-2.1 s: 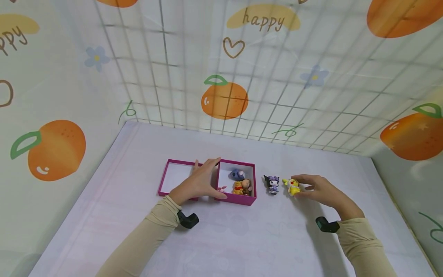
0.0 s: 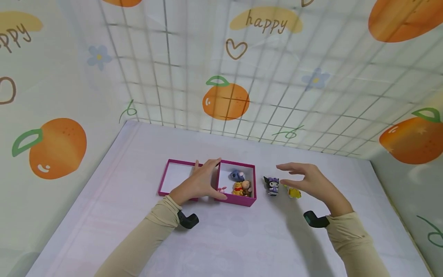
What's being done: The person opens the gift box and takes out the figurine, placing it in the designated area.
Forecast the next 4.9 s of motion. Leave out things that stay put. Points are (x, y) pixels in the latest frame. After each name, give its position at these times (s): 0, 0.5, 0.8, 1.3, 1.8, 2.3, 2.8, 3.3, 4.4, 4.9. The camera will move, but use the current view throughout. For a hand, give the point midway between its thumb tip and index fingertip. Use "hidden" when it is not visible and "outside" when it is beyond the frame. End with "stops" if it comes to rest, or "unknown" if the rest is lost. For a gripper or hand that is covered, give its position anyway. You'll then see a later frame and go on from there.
pink Piglet figurine: (221, 189) (221, 189) (221, 189) (221, 189) (221, 189) (222, 188) (222, 183) (222, 182) (224, 175) (224, 176)
right hand: (290, 173) (274, 172) (260, 175) (244, 181) (235, 188) (235, 189) (235, 179) (235, 178) (235, 180) (235, 182)

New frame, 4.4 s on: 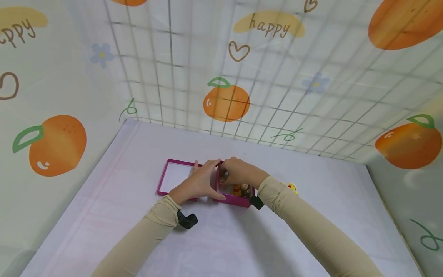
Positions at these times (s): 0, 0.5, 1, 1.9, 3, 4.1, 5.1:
pink Piglet figurine: (224, 176) (223, 176) (223, 176) (225, 178) (246, 175) (277, 176) (306, 186)
right hand: (234, 181) (234, 183) (235, 182) (235, 185) (254, 173) (285, 174) (310, 185)

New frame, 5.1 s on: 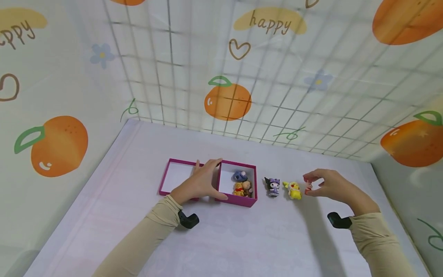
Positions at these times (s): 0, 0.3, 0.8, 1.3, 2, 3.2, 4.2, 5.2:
pink Piglet figurine: (309, 185) (311, 191) stops
right hand: (313, 185) (316, 190) (318, 192) (318, 192) (317, 192) (309, 177) (284, 171) (255, 180)

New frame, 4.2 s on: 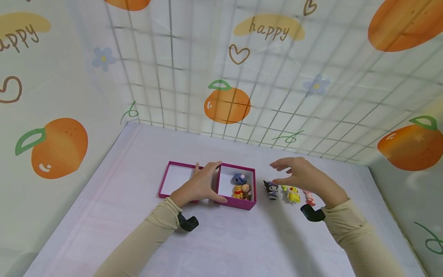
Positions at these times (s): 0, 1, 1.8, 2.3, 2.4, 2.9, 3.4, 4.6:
right hand: (282, 174) (254, 182) (250, 190) (249, 190) (249, 190) (249, 191) (249, 191) (254, 186)

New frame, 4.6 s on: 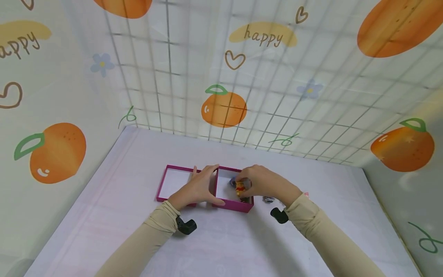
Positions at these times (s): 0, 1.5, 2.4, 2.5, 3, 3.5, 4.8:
Winnie the Pooh figurine: (240, 188) (265, 186) (287, 192) (290, 192) (305, 194) (316, 197) (322, 203)
right hand: (251, 188) (276, 185) (297, 192) (300, 192) (314, 194) (323, 196) (327, 201)

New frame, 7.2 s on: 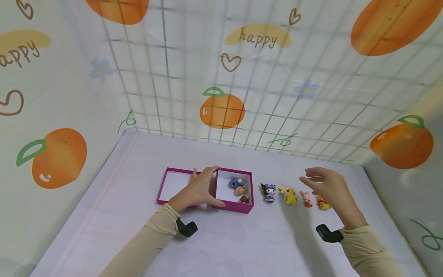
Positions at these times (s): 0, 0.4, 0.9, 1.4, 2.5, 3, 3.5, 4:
right hand: (311, 174) (290, 171) (276, 171) (262, 173) (249, 175) (248, 182) (246, 183) (243, 183)

